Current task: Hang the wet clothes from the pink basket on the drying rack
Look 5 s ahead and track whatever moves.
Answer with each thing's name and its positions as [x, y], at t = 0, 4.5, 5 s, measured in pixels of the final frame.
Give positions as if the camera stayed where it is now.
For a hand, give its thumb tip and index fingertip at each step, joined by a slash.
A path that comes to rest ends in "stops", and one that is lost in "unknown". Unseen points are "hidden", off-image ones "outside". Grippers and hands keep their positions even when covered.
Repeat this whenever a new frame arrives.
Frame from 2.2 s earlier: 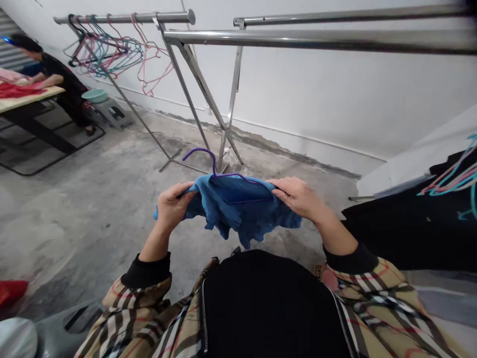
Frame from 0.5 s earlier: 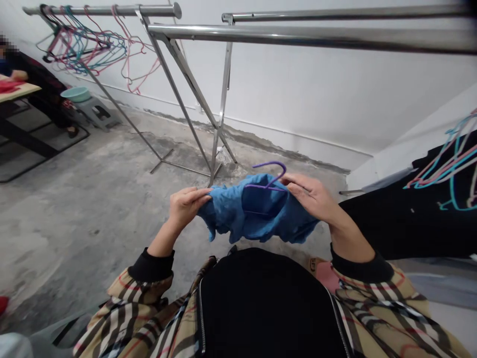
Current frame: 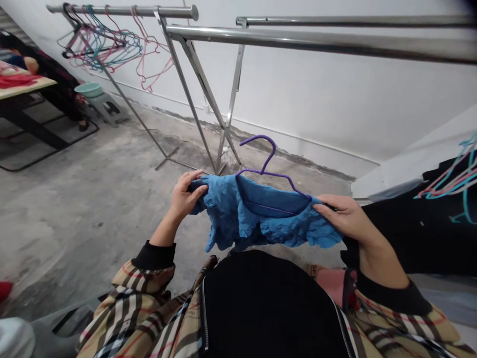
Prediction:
blue ruffled dress: [257, 217] [222, 128] [222, 128]
red patterned top: hidden [368, 280] [325, 257]
right hand: [314, 206]/[309, 209] [343, 289]/[339, 287] [345, 238]/[336, 241]

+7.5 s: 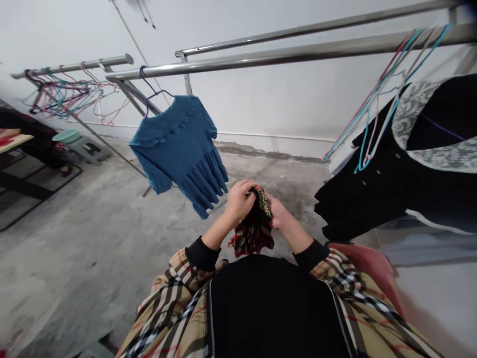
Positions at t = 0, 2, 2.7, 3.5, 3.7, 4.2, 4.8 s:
red patterned top: [253, 227] [202, 237] [203, 241] [206, 244] [203, 237] [200, 218] [205, 227]
pink hanger: [369, 94] [369, 94] [372, 101] [383, 83] [343, 130] [255, 222] [227, 206]
left hand: [252, 191]/[261, 188] [197, 219]/[193, 216] [191, 224]/[191, 222] [200, 221]/[200, 223] [198, 210]/[195, 212] [190, 193]/[188, 196] [203, 194]/[209, 192]
right hand: [255, 192]/[252, 194] [388, 106]/[381, 100] [387, 94]/[397, 82] [392, 72]/[394, 76] [343, 127]/[348, 131] [263, 217]/[262, 227] [233, 205]/[228, 210]

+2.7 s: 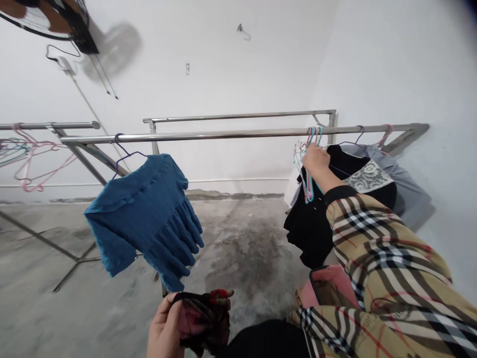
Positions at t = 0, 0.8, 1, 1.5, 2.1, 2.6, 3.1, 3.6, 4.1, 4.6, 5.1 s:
red patterned top: [203, 318] [206, 322] [201, 313] [195, 286] [203, 296] [199, 292] [208, 288] [205, 290] [198, 289] [204, 296] [198, 312]
pink hanger: [304, 159] [306, 151] [299, 180] [255, 270] [226, 259] [240, 255] [250, 248] [247, 251] [234, 264] [224, 252] [233, 240]
left hand: [187, 298]/[181, 297] [196, 290]/[192, 295] [190, 275]/[186, 280] [180, 256]/[177, 260] [197, 253]/[200, 250] [187, 250]/[191, 248] [189, 253]/[193, 253] [189, 252]/[193, 251] [190, 250]/[194, 248] [208, 261]/[208, 252] [208, 255]/[208, 248]
right hand: [309, 155]/[311, 149] [308, 146]/[310, 148] [297, 177]/[300, 178] [260, 261]/[261, 274] [231, 257]/[225, 265] [246, 249]/[243, 256] [256, 240]/[255, 245] [254, 245]/[250, 250] [237, 262]/[235, 269] [228, 246]/[224, 248] [212, 289]/[213, 284]

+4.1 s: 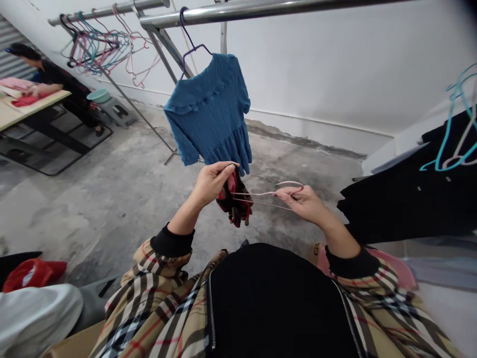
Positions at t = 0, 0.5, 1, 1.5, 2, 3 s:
red patterned top: [236, 199] [239, 206] [233, 213] [236, 206] [245, 202] [269, 193]
pink hanger: [273, 196] [267, 182] [281, 174] [238, 171] [231, 173] [263, 140]
left hand: [236, 166]/[240, 166] [249, 182]/[252, 176] [251, 177]/[253, 172] [215, 179]/[216, 174] [209, 185]/[210, 180] [202, 174]/[202, 168]
right hand: [277, 196]/[272, 200] [273, 177]/[267, 178] [247, 204]/[249, 202] [278, 189]/[277, 185] [299, 177]/[296, 174] [342, 166]/[332, 164]

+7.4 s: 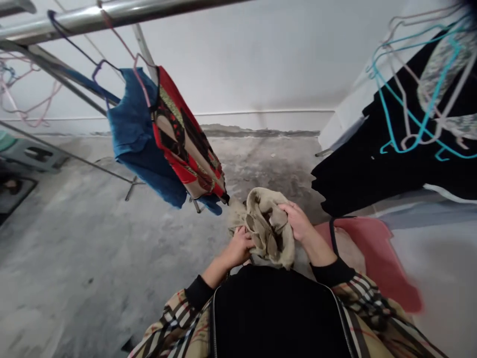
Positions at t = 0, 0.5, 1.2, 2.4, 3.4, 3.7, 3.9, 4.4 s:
beige shirt: [265, 227] [239, 236] [263, 244] [270, 257] [253, 242] [261, 236] [270, 245] [258, 260]
turquoise hanger: hidden hidden [442, 93] hidden [301, 248] [306, 240] [308, 242] [285, 224]
left hand: [260, 248]/[262, 241] [227, 227]/[225, 209] [237, 237]/[240, 233] [252, 238]/[251, 232] [270, 236]/[271, 230] [276, 257]/[275, 240] [256, 243]/[258, 230] [226, 247]/[232, 237]
right hand: [277, 206]/[273, 205] [239, 235]/[233, 235] [291, 221]/[277, 218] unknown

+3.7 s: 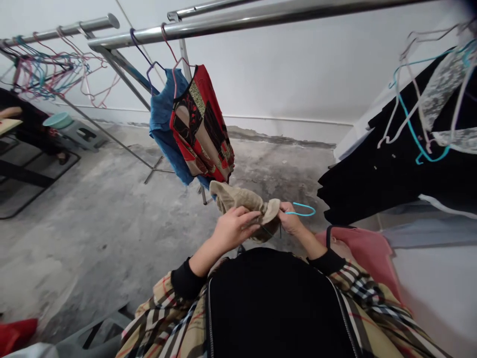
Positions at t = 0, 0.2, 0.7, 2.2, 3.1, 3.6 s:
beige shirt: [250, 209] [255, 215] [242, 221] [239, 212] [257, 216] [240, 192]
turquoise hanger: [285, 214] [285, 214] [267, 194] [237, 192] [252, 191] [252, 157]
left hand: [258, 224]/[261, 213] [243, 209]/[247, 200] [218, 205]/[224, 200] [204, 208]/[207, 207] [216, 198]/[220, 192] [268, 229]/[257, 200]
right hand: [266, 207]/[266, 215] [268, 210]/[265, 215] [298, 196]/[297, 191] [277, 197]/[270, 195] [282, 203]/[278, 205] [258, 189]/[257, 188]

